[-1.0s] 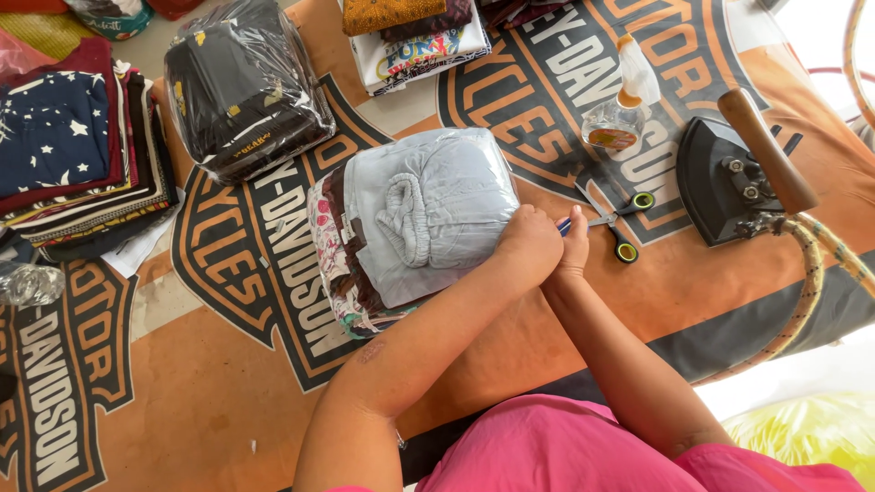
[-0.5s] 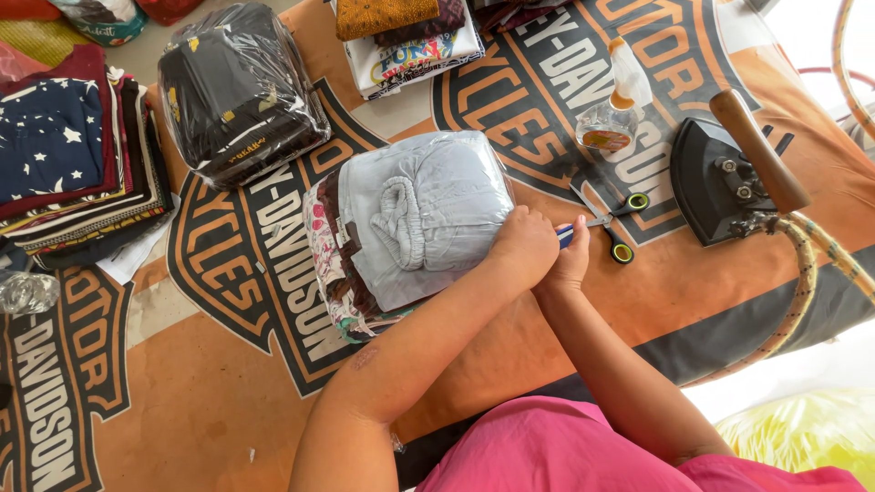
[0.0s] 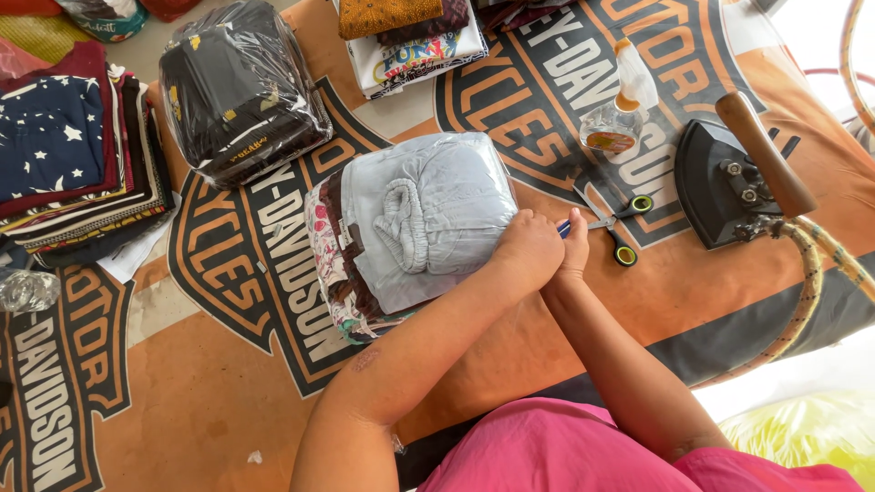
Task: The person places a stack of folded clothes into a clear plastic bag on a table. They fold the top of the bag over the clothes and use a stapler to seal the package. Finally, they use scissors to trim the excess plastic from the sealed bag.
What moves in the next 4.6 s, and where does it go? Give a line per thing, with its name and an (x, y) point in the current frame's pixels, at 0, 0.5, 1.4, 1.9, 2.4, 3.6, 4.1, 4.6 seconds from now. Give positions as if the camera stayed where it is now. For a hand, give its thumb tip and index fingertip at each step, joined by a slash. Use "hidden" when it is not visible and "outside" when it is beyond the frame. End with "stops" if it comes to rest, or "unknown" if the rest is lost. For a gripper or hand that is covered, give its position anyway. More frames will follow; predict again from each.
clear plastic bag of folded clothes with light blue garment on top: (412, 230) (413, 230) (417, 237) (418, 238) (395, 289) (398, 317) (317, 371) (179, 442)
blue stapler: (563, 228) (568, 234) (593, 253) (599, 256) (599, 256) (599, 256) (599, 256) hidden
left hand: (564, 239)/(549, 244) (561, 231)/(549, 239) (505, 238)/(475, 199) (468, 257)/(425, 207) (446, 287)/(395, 245) unknown
right hand: (580, 205)/(554, 222) (577, 207)/(551, 224) (588, 213)/(582, 227) (529, 230)/(516, 209) (501, 330)/(497, 301) (505, 337)/(491, 330) (412, 357)/(404, 334) (236, 386)/(254, 365)

